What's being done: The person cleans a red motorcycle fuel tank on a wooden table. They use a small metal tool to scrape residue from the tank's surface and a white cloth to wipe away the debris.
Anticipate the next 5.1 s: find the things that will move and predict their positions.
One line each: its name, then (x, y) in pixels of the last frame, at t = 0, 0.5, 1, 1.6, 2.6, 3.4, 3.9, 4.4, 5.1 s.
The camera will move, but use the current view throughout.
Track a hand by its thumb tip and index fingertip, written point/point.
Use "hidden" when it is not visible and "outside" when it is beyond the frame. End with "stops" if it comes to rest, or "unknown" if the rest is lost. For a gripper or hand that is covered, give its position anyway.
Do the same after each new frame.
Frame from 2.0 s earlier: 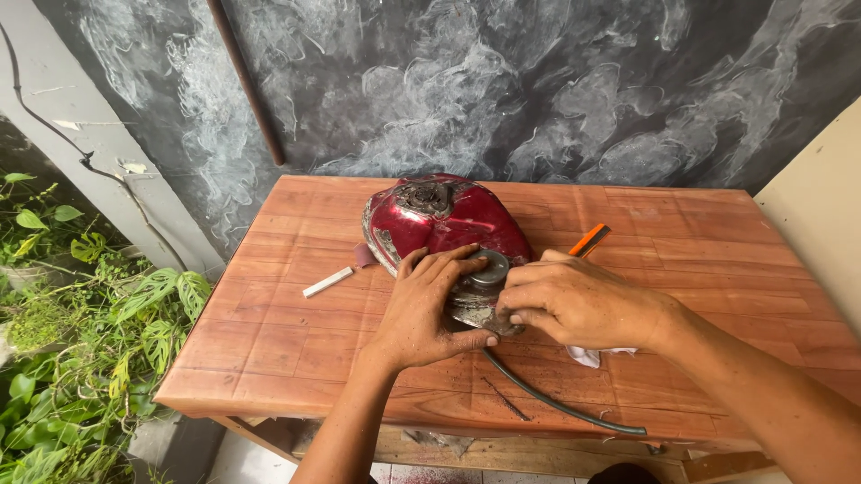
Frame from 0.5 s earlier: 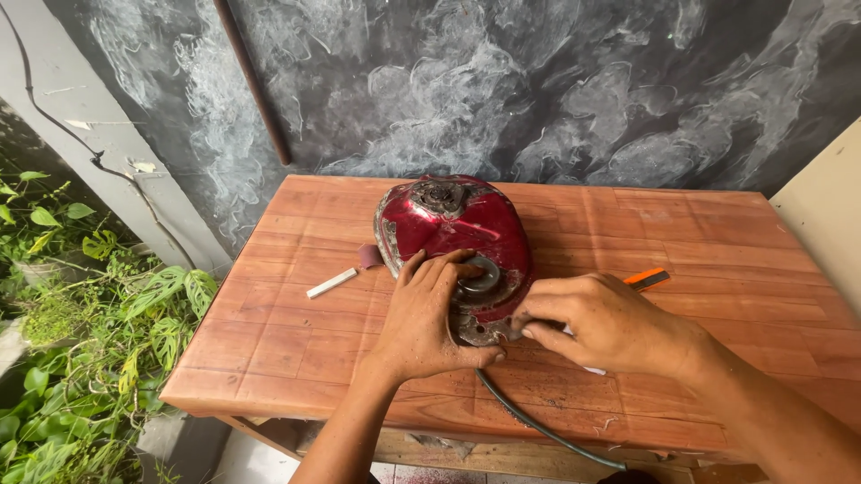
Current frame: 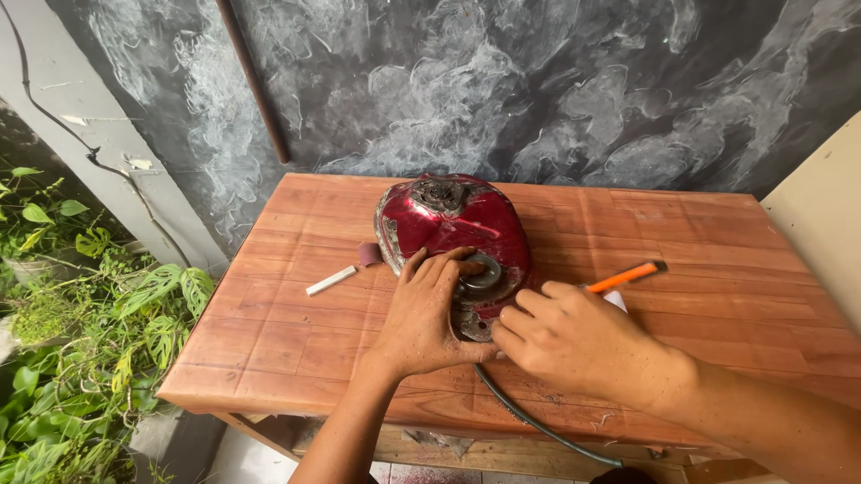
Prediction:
orange utility knife: (612, 282) (635, 268) (549, 244) (628, 279) (610, 259) (611, 264) (614, 261) (618, 265) (607, 269)
left hand: (502, 353)/(479, 271) (509, 357)/(479, 271) (508, 361)/(480, 272) (506, 362)/(480, 270) (501, 358)/(487, 289) (500, 359)/(485, 299) (499, 360)/(483, 301) (498, 357)/(485, 303) (497, 356)/(476, 298)
right hand: (513, 324)/(524, 337) (545, 329)/(534, 332) (509, 329)/(508, 330) (515, 307)/(508, 310) (503, 293)/(509, 297) (502, 298)/(506, 297) (505, 299)/(514, 300) (506, 302)/(513, 303) (491, 299)/(498, 298)

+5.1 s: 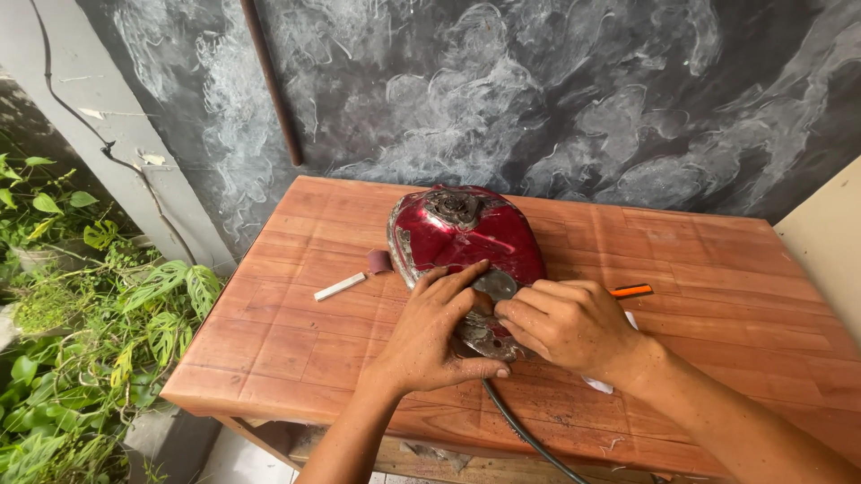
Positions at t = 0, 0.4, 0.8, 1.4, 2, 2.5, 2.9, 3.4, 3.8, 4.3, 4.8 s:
orange utility knife: (624, 292) (627, 289) (629, 300) (626, 291) (631, 282) (611, 282) (620, 297) (661, 319) (658, 316) (558, 336) (609, 352)
left hand: (509, 375)/(488, 314) (508, 375)/(484, 317) (506, 374)/(481, 311) (507, 376)/(477, 309) (507, 375)/(477, 310) (505, 373)/(476, 309) (507, 374)/(477, 310) (506, 373)/(479, 299) (510, 372)/(493, 278) (527, 363)/(504, 282) (524, 362)/(510, 280)
right hand: (504, 316)/(510, 315) (505, 318)/(513, 317) (506, 323)/(517, 328) (506, 316)/(511, 323) (512, 317)/(519, 318) (496, 315)/(507, 317) (504, 322)/(509, 326) (532, 324)/(529, 336) (533, 325)/(534, 329) (562, 350)/(538, 334) (566, 348)/(536, 333)

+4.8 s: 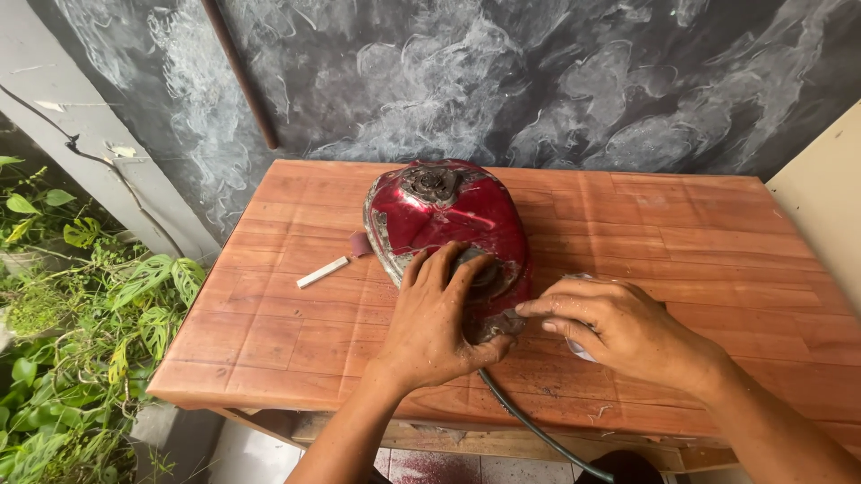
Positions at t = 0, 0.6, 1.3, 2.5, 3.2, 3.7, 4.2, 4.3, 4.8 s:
orange utility knife: (592, 327) (659, 287) (572, 303) (673, 307) (616, 250) (619, 237) (623, 247) (624, 249) (630, 252)
left hand: (506, 341)/(489, 258) (525, 330)/(490, 256) (517, 362)/(481, 250) (513, 343)/(484, 252) (511, 354)/(489, 296) (506, 346)/(488, 301) (505, 348)/(494, 294) (506, 348)/(491, 296) (506, 346)/(498, 299)
right hand: (548, 325)/(518, 312) (541, 316)/(521, 313) (538, 311)/(522, 314) (537, 320)/(533, 316) (511, 286)/(516, 288) (514, 291)/(508, 286) stops

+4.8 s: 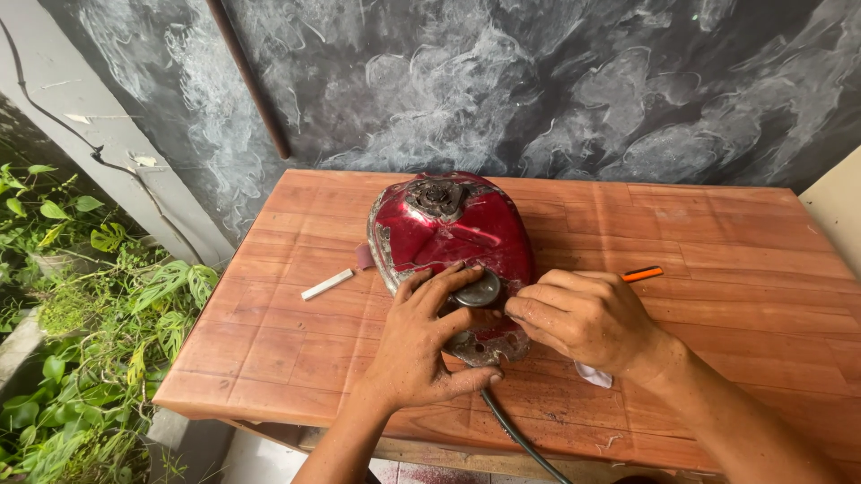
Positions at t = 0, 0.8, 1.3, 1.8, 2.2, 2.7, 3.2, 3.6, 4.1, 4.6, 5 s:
orange utility knife: (635, 276) (621, 273) (626, 285) (628, 295) (628, 295) (618, 292) (630, 269) (616, 281) (623, 279) (636, 310) (650, 308)
red motorcycle fuel tank: (451, 243) (447, 246) stops
left hand: (498, 374)/(493, 322) (495, 376)/(483, 315) (494, 377)/(481, 319) (494, 378)/(481, 317) (495, 380)/(475, 323) (493, 380)/(474, 322) (492, 379)/(476, 316) (490, 379)/(461, 318) (491, 382)/(463, 313) (495, 385)/(463, 311) (508, 371)/(482, 275)
right hand: (514, 313)/(509, 303) (508, 312)/(503, 306) (505, 316)/(504, 309) (503, 318)/(500, 310) (502, 318)/(498, 313) (496, 314)/(493, 307) (506, 317)/(514, 312) (491, 316)/(496, 313) (497, 315)/(508, 315) (504, 327)/(501, 335) (537, 341)/(521, 336)

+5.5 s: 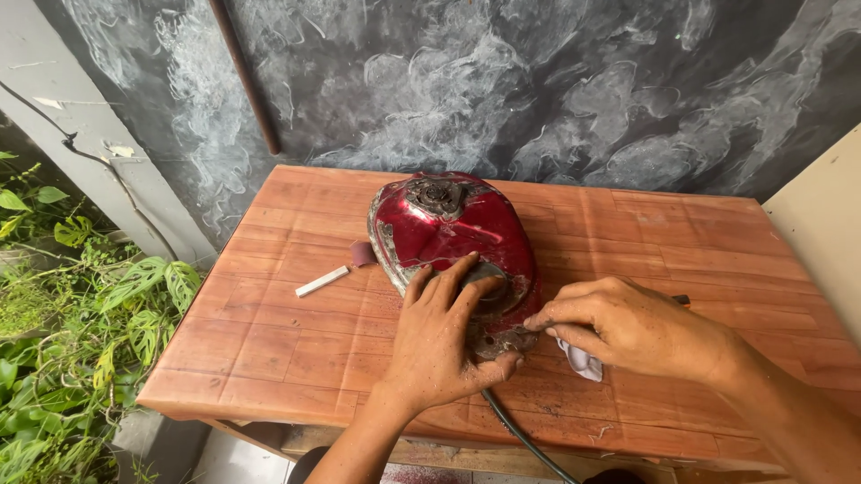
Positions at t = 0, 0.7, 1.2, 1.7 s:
orange utility knife: (678, 300) (580, 318) (683, 318) (674, 297)

